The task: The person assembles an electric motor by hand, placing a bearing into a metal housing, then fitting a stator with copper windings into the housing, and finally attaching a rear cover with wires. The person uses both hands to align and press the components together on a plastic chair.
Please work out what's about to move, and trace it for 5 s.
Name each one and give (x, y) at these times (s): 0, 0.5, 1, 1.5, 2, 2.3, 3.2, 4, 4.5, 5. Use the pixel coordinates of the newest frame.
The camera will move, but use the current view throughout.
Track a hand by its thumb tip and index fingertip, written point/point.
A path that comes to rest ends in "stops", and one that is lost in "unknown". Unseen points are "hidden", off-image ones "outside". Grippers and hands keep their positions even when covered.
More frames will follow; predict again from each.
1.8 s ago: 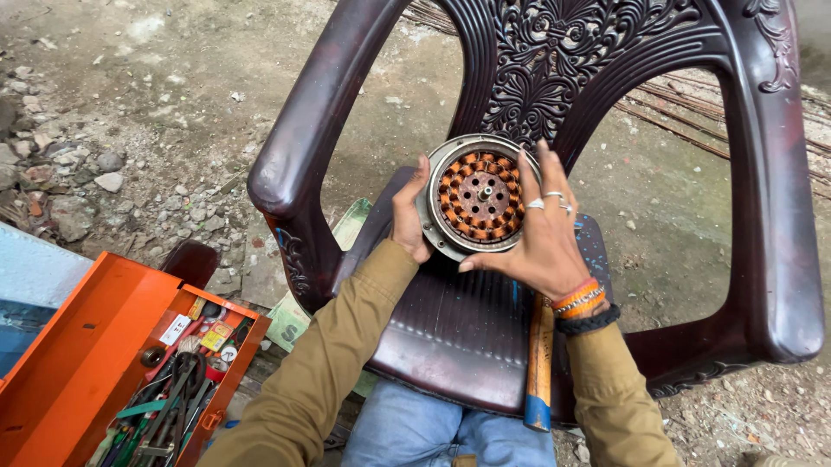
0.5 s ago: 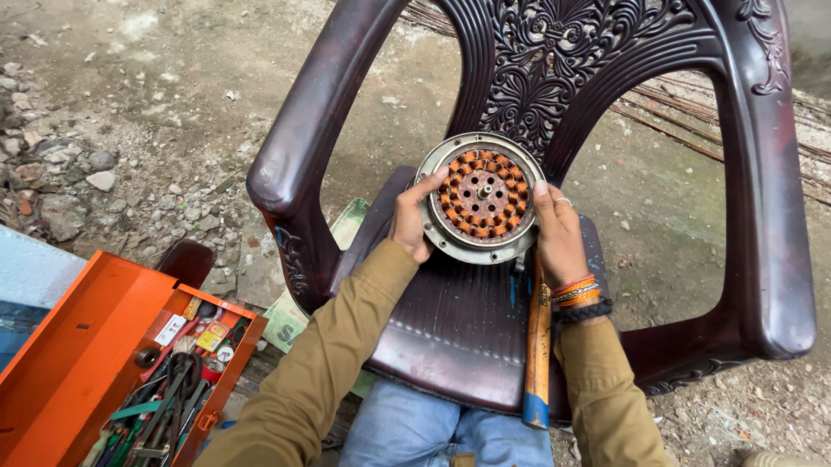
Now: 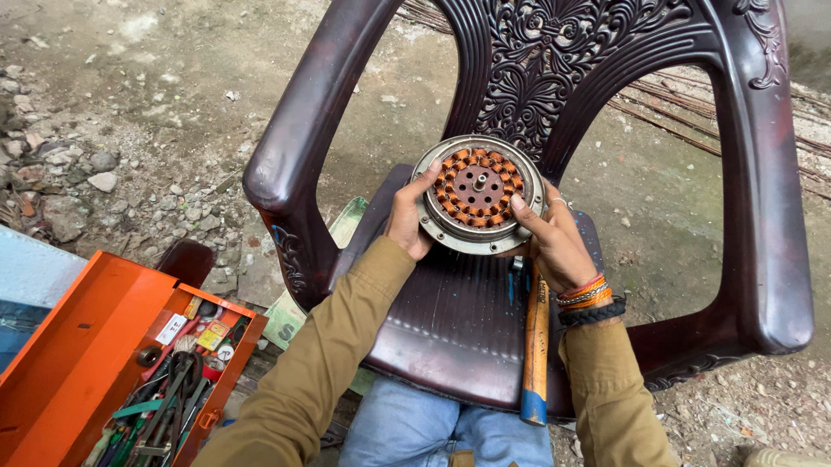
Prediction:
round motor housing with copper-wound stator: (478, 193) (481, 193) (491, 195) (487, 192) (414, 146) (421, 155) (459, 181) (412, 161) (412, 163) (435, 176)
round red and cream motor cover: hidden hidden hidden hidden (461, 204) (461, 204) hidden (468, 205) (558, 176) (563, 177)
left hand: (433, 164)/(458, 165) (432, 161)/(460, 158) (444, 167)/(464, 167) (434, 161)/(457, 161) (353, 143)/(374, 131) (365, 145)/(381, 132) (412, 154)/(434, 153) (358, 150)/(374, 137) (356, 154)/(374, 144) (382, 157)/(401, 151)
right hand: (517, 200)/(520, 172) (518, 211)/(529, 173) (551, 189)/(544, 174) (551, 182)/(540, 164) (500, 207)/(514, 181) (479, 216)/(482, 206) (464, 189)/(476, 159) (514, 213)/(513, 199) (612, 196)/(596, 177) (655, 200)/(605, 162)

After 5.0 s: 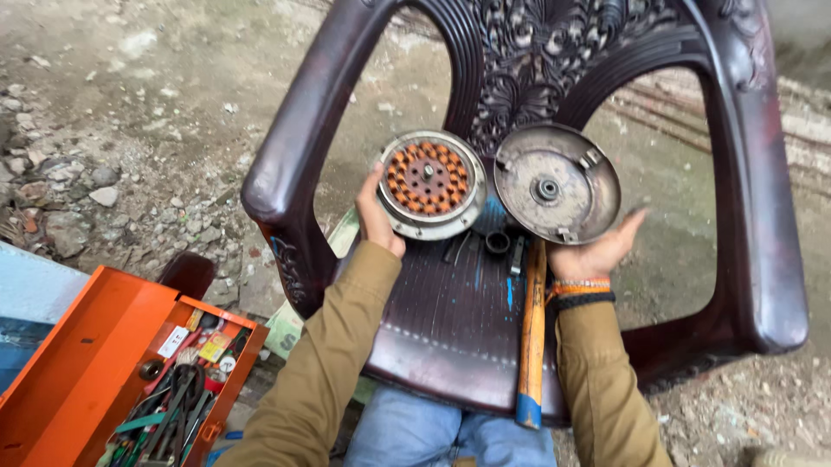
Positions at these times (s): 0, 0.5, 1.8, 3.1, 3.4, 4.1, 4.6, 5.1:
round motor housing with copper-wound stator: (430, 184) (449, 198) (449, 203) (453, 204) (457, 207) (465, 205) (470, 200) (482, 185)
round red and cream motor cover: (556, 183) (589, 208) (498, 207) (459, 199) (464, 202) (470, 204) (474, 204) (485, 209)
left hand: (378, 166)/(397, 160) (404, 173)/(422, 170) (418, 176)/(439, 178) (390, 168)/(419, 166) (403, 168)/(431, 170) (439, 187)/(449, 185) (451, 198)/(454, 184) (469, 244)/(464, 175)
right hand: (647, 204)/(597, 168) (604, 212)/(578, 194) (566, 174)/(528, 184) (502, 168)/(508, 164) (483, 174)/(509, 159) (494, 189)/(518, 167) (499, 224)/(510, 179) (502, 239)/(526, 179)

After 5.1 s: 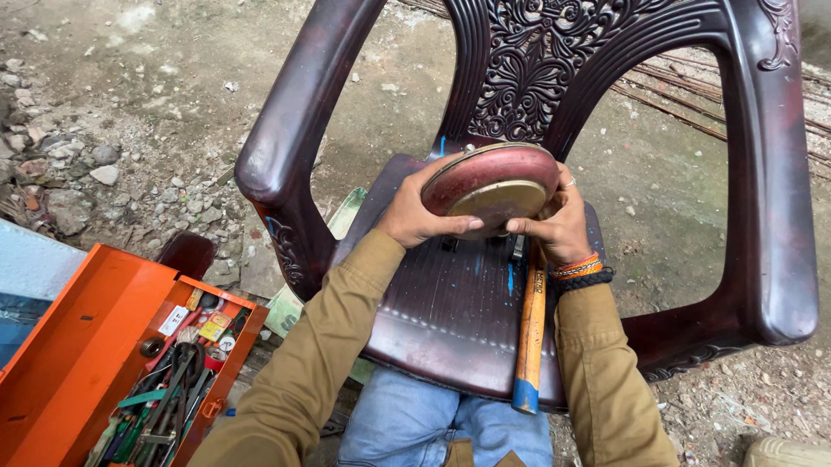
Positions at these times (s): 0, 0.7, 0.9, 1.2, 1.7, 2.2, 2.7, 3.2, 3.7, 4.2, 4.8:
round motor housing with copper-wound stator: (488, 169) (496, 196) (501, 190) (501, 189) (459, 177) (439, 168) (436, 168) (436, 168) (439, 168) stops
round red and cream motor cover: (491, 193) (499, 224) (502, 228) (501, 232) (463, 202) (446, 190) (443, 190) (443, 191) (447, 190) stops
hammer with blue-tipped wooden handle: (534, 305) (534, 305) (534, 305) (534, 305) (534, 305) (534, 298) (506, 297) (542, 307) (515, 231) (452, 225) (475, 251)
left hand: (474, 229)/(470, 158) (472, 230)/(489, 179) (456, 219)/(492, 180) (452, 221)/(494, 184) (435, 209)/(460, 165) (428, 203)/(437, 151) (425, 200)/(437, 151) (421, 199)/(439, 154) (425, 199)/(438, 153) (425, 200)/(440, 153) (428, 200)/(445, 156)
right hand: (508, 224)/(534, 162) (515, 194)/(528, 165) (523, 187)/(540, 160) (524, 187)/(540, 159) (505, 219)/(537, 173) (512, 239)/(533, 194) (511, 229)/(577, 205) (522, 232)/(557, 215) (509, 175)/(523, 180) (492, 177)/(508, 167) (492, 235)/(503, 207)

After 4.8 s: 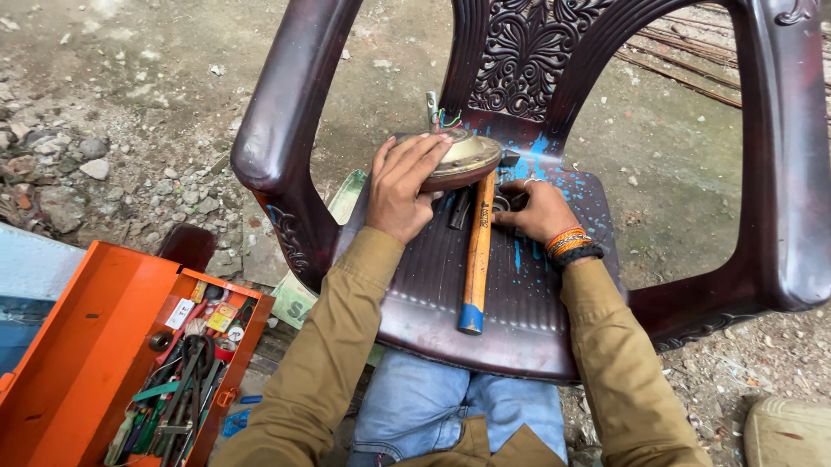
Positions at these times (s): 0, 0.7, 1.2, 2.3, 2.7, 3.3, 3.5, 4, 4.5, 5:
round motor housing with copper-wound stator: (445, 156) (446, 158) (446, 159) (447, 161) (448, 165) (453, 169) (450, 159) (450, 158) (451, 157) (466, 167)
round red and cream motor cover: (453, 179) (454, 180) (454, 181) (454, 186) (455, 191) (461, 196) (458, 184) (458, 180) (459, 178) (472, 193)
hammer with blue-tipped wooden handle: (482, 236) (482, 236) (482, 236) (482, 236) (482, 236) (482, 236) (482, 236) (483, 235) (533, 199) (545, 146)
left hand: (429, 185)/(446, 140) (426, 184)/(451, 142) (428, 188)/(451, 144) (425, 190)/(456, 147) (426, 192)/(459, 150) (432, 199)/(463, 157) (437, 196)/(451, 146) (442, 196)/(449, 141) (441, 196)/(448, 143) (439, 196)/(471, 158)
right hand: (494, 219)/(504, 191) (500, 176)/(516, 172) (532, 163)/(538, 159) (523, 159)/(521, 149) (520, 164)/(527, 153) (542, 142)/(542, 147) (552, 158)/(545, 151) (471, 207)/(504, 210) (503, 183)/(510, 169) (510, 154)/(517, 128)

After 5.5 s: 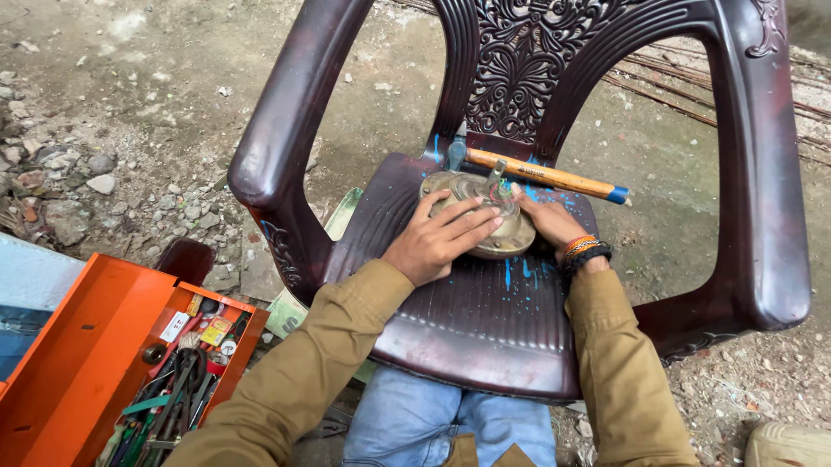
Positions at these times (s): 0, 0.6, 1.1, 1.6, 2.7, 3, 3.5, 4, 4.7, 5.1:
round motor housing with copper-wound stator: (478, 213) (482, 216) (493, 212) (489, 215) (508, 208) (510, 207) (500, 208) stops
left hand: (455, 241)/(498, 220) (468, 265)/(508, 252) (455, 194)/(450, 175) (449, 178)/(446, 178) (504, 197)/(498, 166) (509, 197)/(505, 161) (523, 207)/(512, 165) (506, 203)/(506, 187) (502, 203)/(498, 187) (500, 205)/(498, 190)
right hand: (516, 191)/(510, 213) (525, 189)/(524, 213) (592, 178)/(563, 185) (552, 195)/(549, 210) (566, 159)/(552, 149) (576, 161)/(559, 153) (566, 162)/(524, 160) (579, 159)/(495, 148) (576, 168)/(496, 157) (572, 172)/(500, 149)

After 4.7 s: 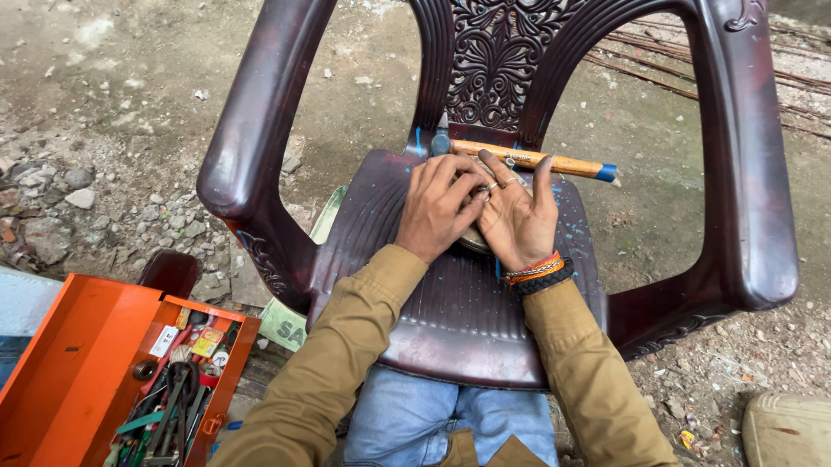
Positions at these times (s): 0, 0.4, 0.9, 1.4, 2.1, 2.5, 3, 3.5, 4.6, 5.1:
left hand: (484, 199)/(478, 183) (481, 202)/(479, 187) (468, 180)/(467, 165) (469, 186)/(475, 165) (464, 173)/(464, 159) (468, 178)/(472, 167) (467, 183)/(468, 176) (467, 179)/(466, 172) (470, 180)/(474, 169) (469, 185)/(470, 187)
right hand: (556, 160)/(476, 153) (551, 165)/(479, 144) (482, 184)/(475, 169) (485, 182)/(479, 172) (478, 188)/(482, 177) (486, 185)/(487, 173) (487, 186)/(485, 175) (484, 185)/(483, 172) (483, 185)/(487, 174) (476, 194)/(481, 179)

